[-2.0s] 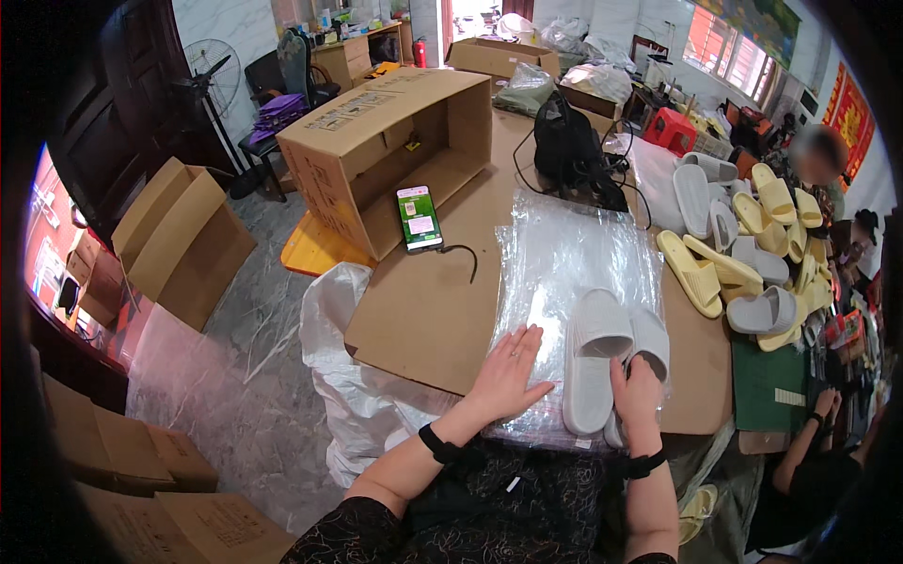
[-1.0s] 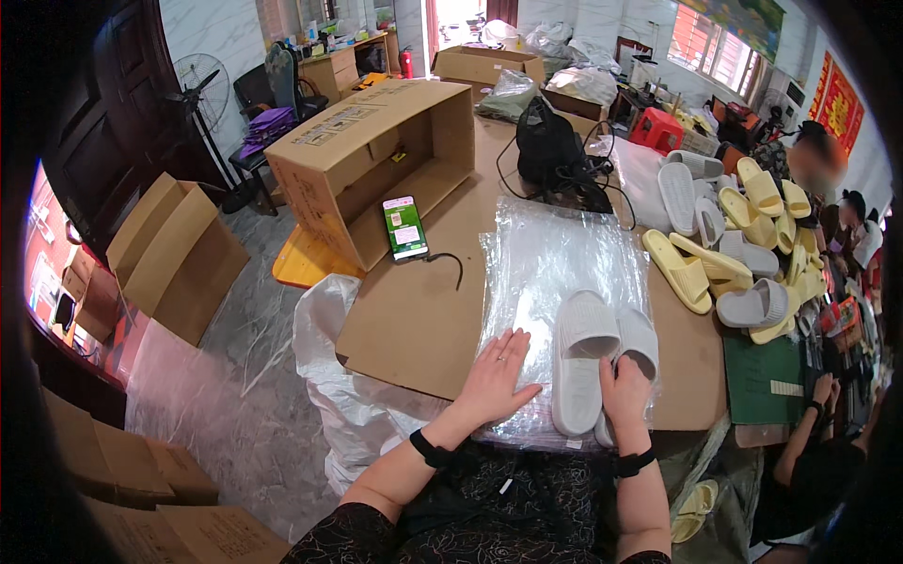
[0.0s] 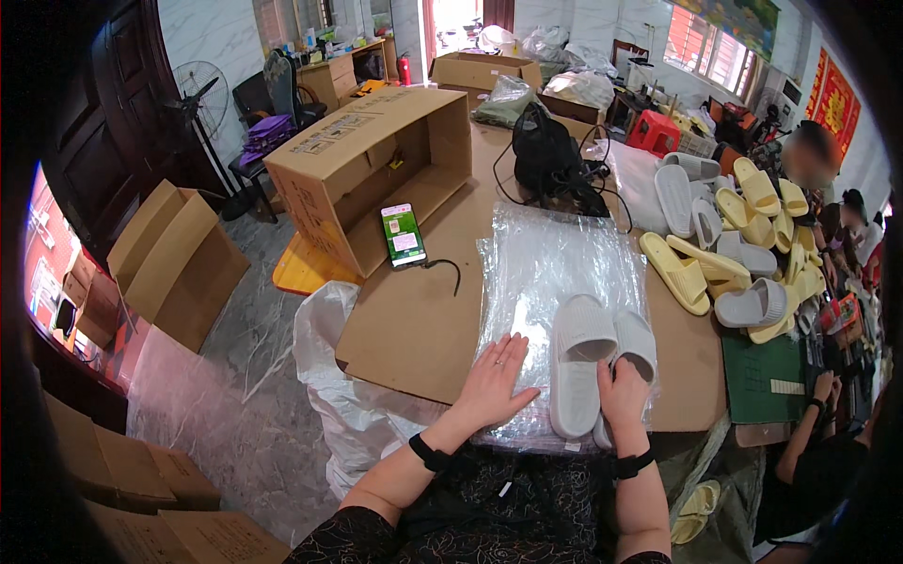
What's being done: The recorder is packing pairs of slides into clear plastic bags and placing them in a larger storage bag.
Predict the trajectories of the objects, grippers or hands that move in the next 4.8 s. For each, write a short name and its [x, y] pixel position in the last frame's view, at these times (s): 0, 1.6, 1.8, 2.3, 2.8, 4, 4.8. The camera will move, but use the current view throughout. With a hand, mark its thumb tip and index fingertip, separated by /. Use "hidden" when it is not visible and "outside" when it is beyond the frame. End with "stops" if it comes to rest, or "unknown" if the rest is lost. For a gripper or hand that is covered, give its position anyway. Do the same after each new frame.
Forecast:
pair of light gray slides: [601, 364] [601, 363] [601, 363] [605, 363] [679, 405] [671, 425] [681, 440]
clear plastic bag: [563, 313] [563, 313] [563, 313] [563, 313] [563, 313] [563, 337] [562, 336]
right hand: [601, 363]/[615, 375] [602, 363]/[615, 376] [602, 363]/[615, 375] [609, 365]/[621, 379] [687, 419]/[685, 411] [679, 444]/[677, 438] [688, 458]/[692, 459]

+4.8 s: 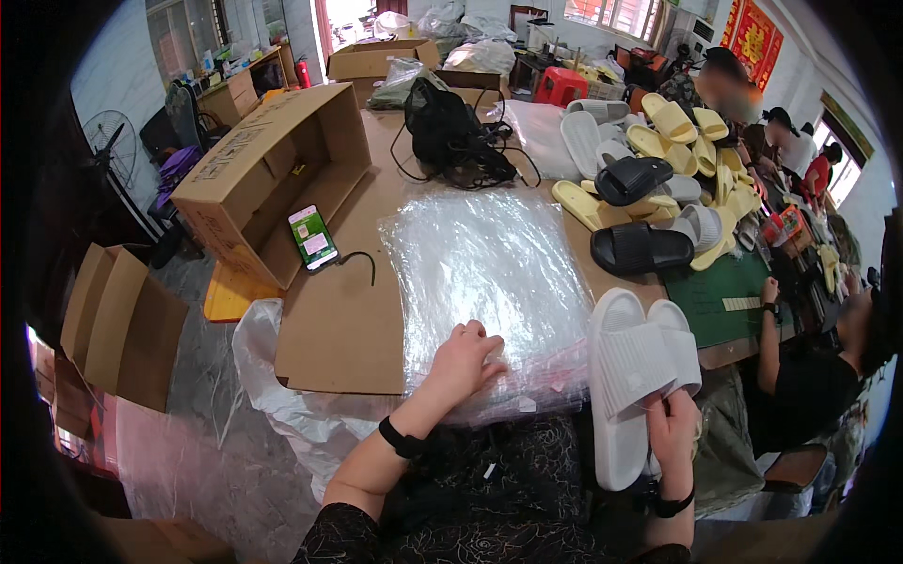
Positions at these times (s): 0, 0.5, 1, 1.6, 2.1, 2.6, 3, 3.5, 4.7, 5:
pair of light gray slides: [639, 378] [567, 410] [525, 344] [510, 321] [511, 313] [509, 312] [505, 313] [506, 315] [740, 411] [695, 442]
clear plastic bag: [490, 300] [493, 297] [498, 316] [511, 334] [507, 324] [505, 324] [505, 322] [506, 324] [742, 413] [695, 442]
left hand: [504, 368]/[500, 347] [500, 345]/[502, 338] [543, 398]/[557, 383] [478, 359]/[471, 315] stops
right hand: [651, 394]/[657, 393] [572, 424]/[586, 422] [529, 360]/[547, 362] [533, 476]/[515, 459] [508, 313]/[534, 316] [506, 312]/[526, 313] [503, 308]/[523, 312] [508, 304]/[519, 310] [728, 424]/[730, 418] [669, 449]/[676, 447]

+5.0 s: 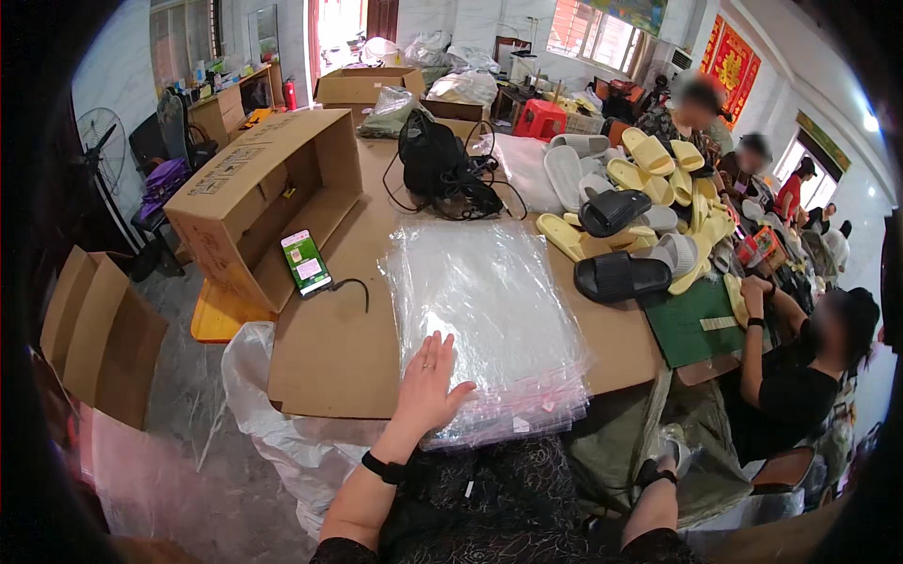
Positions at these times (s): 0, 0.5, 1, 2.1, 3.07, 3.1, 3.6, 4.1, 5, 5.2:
pair of black slides: [621, 275] [616, 266] [596, 205] [489, 336] [519, 348] [519, 348] [515, 348] [530, 337] [623, 396] [616, 389]
right hand: [649, 459]/[655, 456] [625, 290]/[642, 273] [603, 224]/[626, 197] [499, 342]/[515, 314] [526, 360]/[547, 341] [527, 359]/[548, 339] [528, 351]/[550, 336] [548, 338]/[560, 341] [629, 398]/[632, 383] [613, 395]/[615, 380]

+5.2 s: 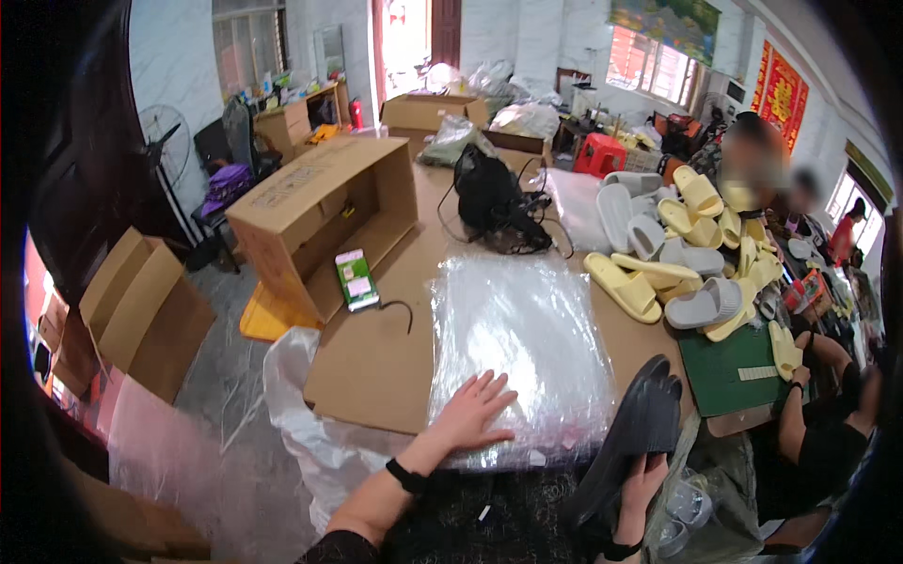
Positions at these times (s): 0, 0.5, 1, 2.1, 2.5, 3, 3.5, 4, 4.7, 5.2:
pair of black slides: [634, 437] [558, 403] [556, 402] [556, 402] [556, 402] [554, 403] [558, 403] [637, 423] [660, 428] [634, 441]
right hand: [643, 444]/[649, 429] [561, 411]/[577, 419] [556, 410]/[573, 416] [557, 411]/[574, 416] [557, 410]/[573, 415] [557, 409]/[572, 414] [561, 409]/[575, 417] [646, 432]/[652, 422] [670, 439]/[676, 424] [642, 464]/[649, 454]

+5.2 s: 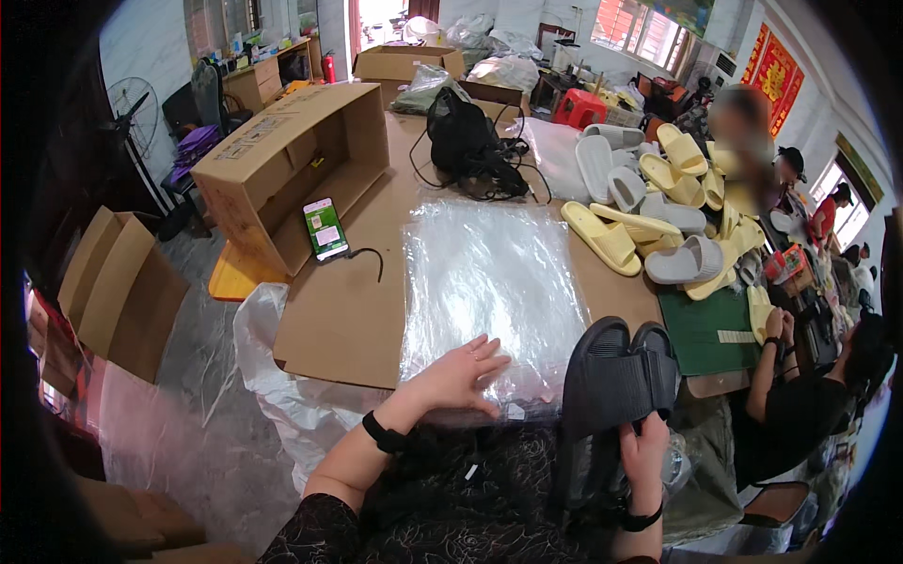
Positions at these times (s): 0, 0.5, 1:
pair of black slides: [615, 396] [607, 408] [554, 414]
left hand: [495, 401]/[506, 357] [489, 341]/[501, 332] [490, 358]/[509, 339]
right hand: [624, 421]/[631, 410] [608, 437]/[618, 426] [555, 430]/[575, 428]

